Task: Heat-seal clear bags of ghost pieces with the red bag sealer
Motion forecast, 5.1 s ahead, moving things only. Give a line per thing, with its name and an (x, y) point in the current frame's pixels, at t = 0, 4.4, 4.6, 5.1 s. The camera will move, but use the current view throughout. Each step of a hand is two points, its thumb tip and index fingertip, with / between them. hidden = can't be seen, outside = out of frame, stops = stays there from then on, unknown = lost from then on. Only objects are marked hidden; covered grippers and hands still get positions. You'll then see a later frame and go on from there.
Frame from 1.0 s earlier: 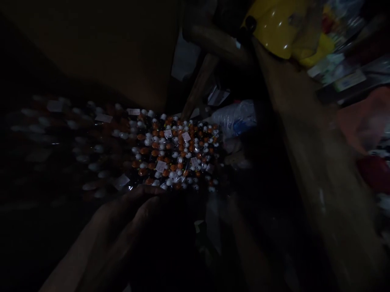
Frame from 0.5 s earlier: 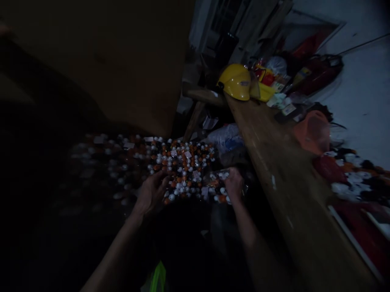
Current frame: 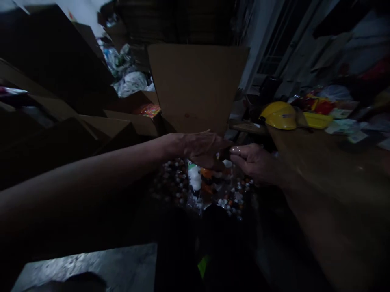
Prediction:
clear bag of ghost pieces: (206, 177) outside outside outside
left hand: (225, 165)/(230, 157) outside outside outside

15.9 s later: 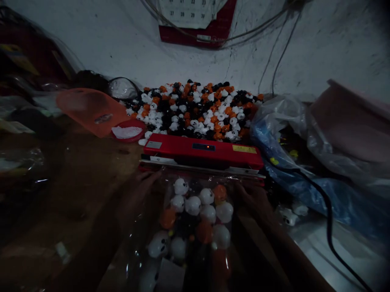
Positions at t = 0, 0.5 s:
left hand: (161, 177)/(162, 178) (161, 165)/(161, 168)
right hand: (236, 183)/(236, 195) (233, 177)/(233, 185)

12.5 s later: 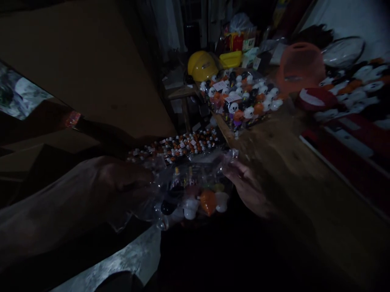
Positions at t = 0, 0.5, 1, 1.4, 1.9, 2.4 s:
clear bag of ghost pieces: (190, 191) (295, 188) (386, 214) (338, 218) outside (374, 220)
right hand: (223, 168)/(220, 154) outside outside outside outside outside

